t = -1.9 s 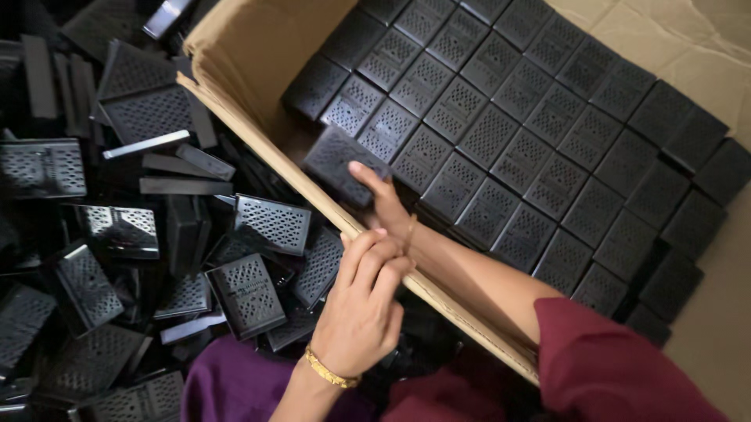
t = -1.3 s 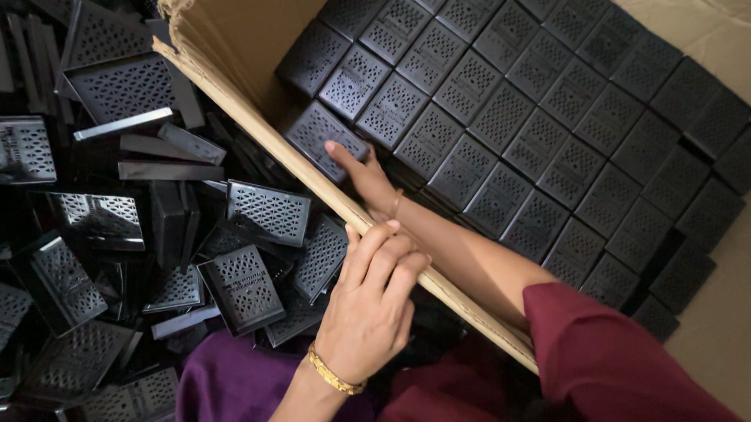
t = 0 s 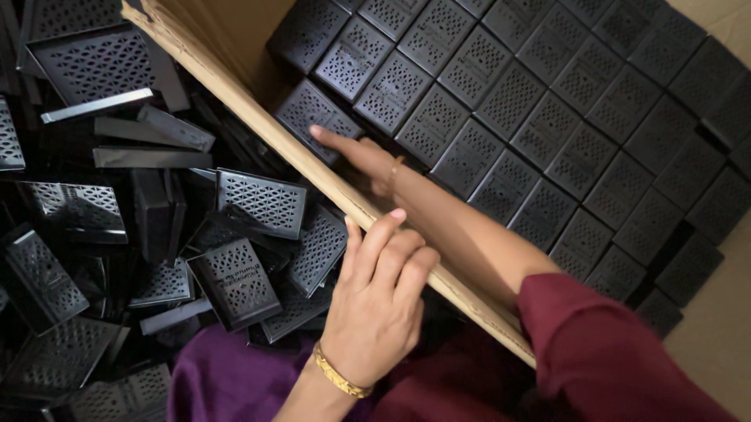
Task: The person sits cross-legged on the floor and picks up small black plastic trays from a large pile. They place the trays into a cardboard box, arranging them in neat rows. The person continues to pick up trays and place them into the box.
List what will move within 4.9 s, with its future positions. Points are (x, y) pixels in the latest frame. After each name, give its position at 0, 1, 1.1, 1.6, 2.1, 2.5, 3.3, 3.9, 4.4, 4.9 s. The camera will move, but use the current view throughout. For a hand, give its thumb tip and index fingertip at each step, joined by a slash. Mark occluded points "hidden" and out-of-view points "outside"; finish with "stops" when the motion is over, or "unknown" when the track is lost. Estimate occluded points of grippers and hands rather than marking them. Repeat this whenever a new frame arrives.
black perforated plastic case: (315, 120) (328, 132) (328, 132) (328, 132) (315, 122) (311, 121) (308, 118) (290, 106) (287, 106) (292, 115)
left hand: (416, 288)/(432, 253) (437, 273)/(445, 245) (433, 274)/(445, 243) (415, 288)/(430, 250) (414, 306)/(428, 254) (414, 294)/(427, 251) (410, 308)/(425, 257) (413, 306)/(431, 257) (413, 296)/(432, 256) (411, 292)/(430, 251)
right hand: (317, 132)/(327, 164) (302, 117)/(271, 100) (308, 117)/(271, 98) (370, 163)/(373, 165) (336, 139)/(323, 141) (323, 128)/(333, 147) (345, 153)/(315, 133) (308, 151)/(274, 123) (316, 152)/(297, 122) (326, 176)/(323, 160)

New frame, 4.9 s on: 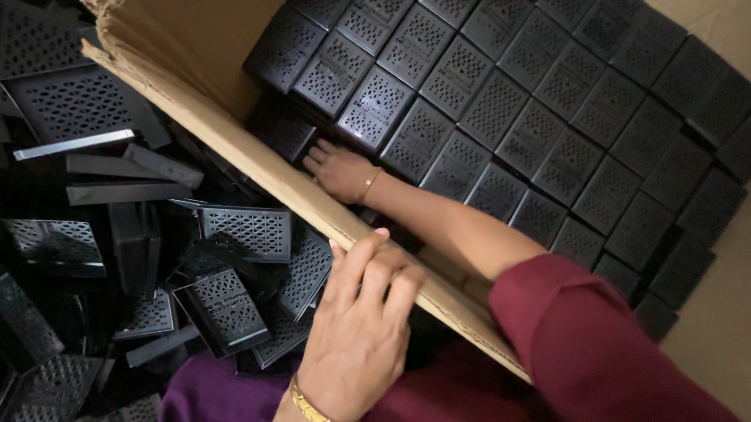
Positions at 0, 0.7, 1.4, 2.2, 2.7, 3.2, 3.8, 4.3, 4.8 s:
left hand: (400, 311)/(417, 268) (396, 310)/(416, 265) (398, 306)/(416, 263) (397, 298)/(419, 257) (366, 311)/(390, 266) (394, 284)/(390, 252) (388, 281)/(392, 247) stops
right hand: (318, 187)/(315, 171) (320, 182)/(304, 151) (284, 155)/(260, 127) (340, 201)/(324, 179) (334, 191)/(325, 171) (306, 186)/(296, 154) (377, 226)/(358, 209) (385, 214)/(369, 196) (432, 270)/(412, 244)

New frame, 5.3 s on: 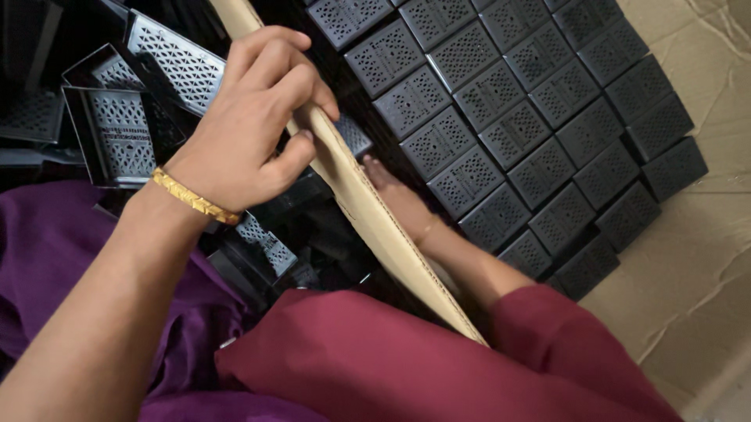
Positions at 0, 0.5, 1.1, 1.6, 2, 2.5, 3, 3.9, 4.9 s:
black perforated plastic case: (350, 136) (350, 136) (343, 131) (346, 126) (347, 119) (337, 112) (347, 122) stops
left hand: (301, 144)/(321, 113) (297, 147)/(320, 111) (298, 151)/(318, 116) (291, 152)/(298, 118) (294, 153)/(311, 120) (298, 147)/(312, 116) (297, 150)/(319, 117) (292, 147)/(316, 115) (301, 142)/(321, 111)
right hand: (368, 200)/(359, 163) (359, 194)/(350, 160) (342, 158)/(328, 132) (335, 155)/(323, 124) (333, 150)/(325, 116) (313, 141)/(305, 99) (373, 209)/(362, 178) (411, 260)/(405, 238) (397, 238)/(395, 215)

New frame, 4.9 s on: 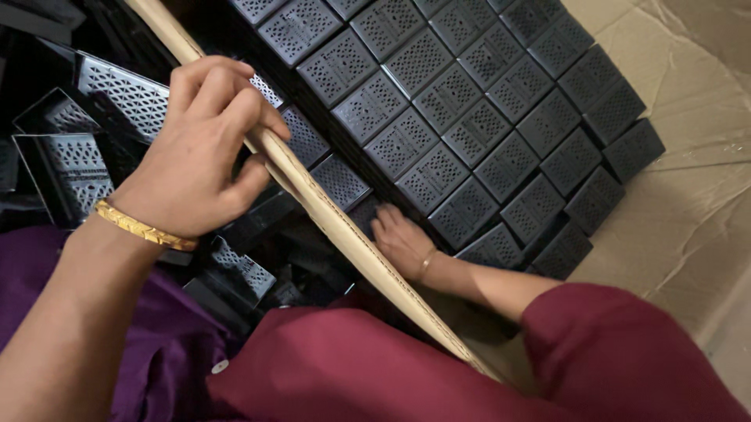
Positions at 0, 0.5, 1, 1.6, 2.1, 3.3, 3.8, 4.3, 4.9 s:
left hand: (259, 160)/(275, 129) (345, 161)/(304, 164) (340, 151)/(307, 158) (339, 154)/(305, 161) (333, 155)/(304, 163) stops
right hand: (376, 243)/(372, 221) (368, 239)/(358, 213) (375, 238)/(362, 207) (365, 228)/(359, 215) (362, 218)/(360, 210) (373, 240)/(363, 207) (373, 235)/(360, 205) (384, 256)/(366, 225) (383, 253)/(352, 228)

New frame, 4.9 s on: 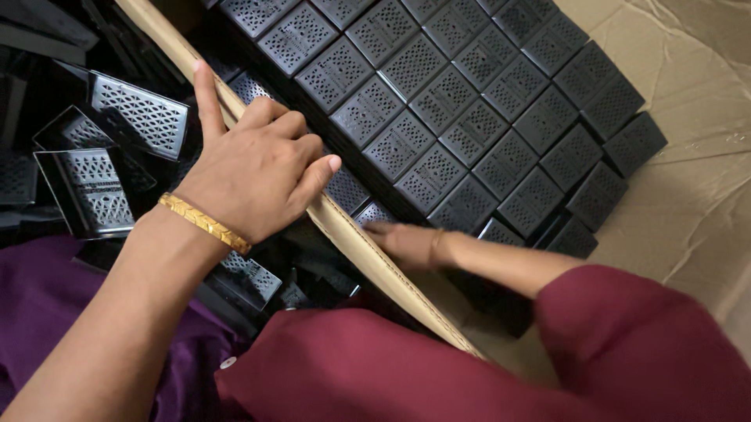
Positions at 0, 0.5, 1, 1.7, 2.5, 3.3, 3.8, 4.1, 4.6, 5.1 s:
black perforated plastic case: hidden hidden hidden hidden (31, 367) outside (473, 207) (448, 291) (425, 284) (420, 282)
left hand: (331, 165)/(304, 170) (332, 160)/(305, 164) (343, 154)/(316, 147) outside (75, 381)/outside (90, 406)/(72, 325) (324, 244)/(371, 195) (333, 256)/(350, 239) (333, 273)/(348, 253) (329, 274)/(346, 250)
right hand: (388, 258)/(356, 234) (496, 324)/(482, 308) (439, 301)/(423, 292) (453, 99)/(442, 94) (63, 325)/outside outside/(32, 417) (504, 238)/(514, 226) (471, 301)/(477, 314) (435, 292)/(433, 297) (438, 283)/(431, 311)

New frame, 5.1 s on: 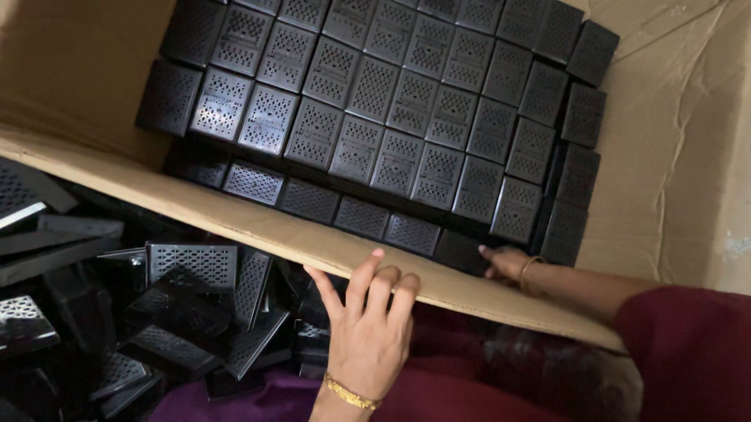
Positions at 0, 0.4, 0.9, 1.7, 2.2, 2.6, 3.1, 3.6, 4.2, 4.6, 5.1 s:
left hand: (404, 303)/(409, 278) (405, 299)/(411, 274) (386, 292)/(412, 239) outside outside outside outside outside outside outside outside
right hand: (479, 245)/(485, 272) (465, 249)/(482, 273) (454, 207)/(452, 215) outside outside outside outside outside outside outside outside

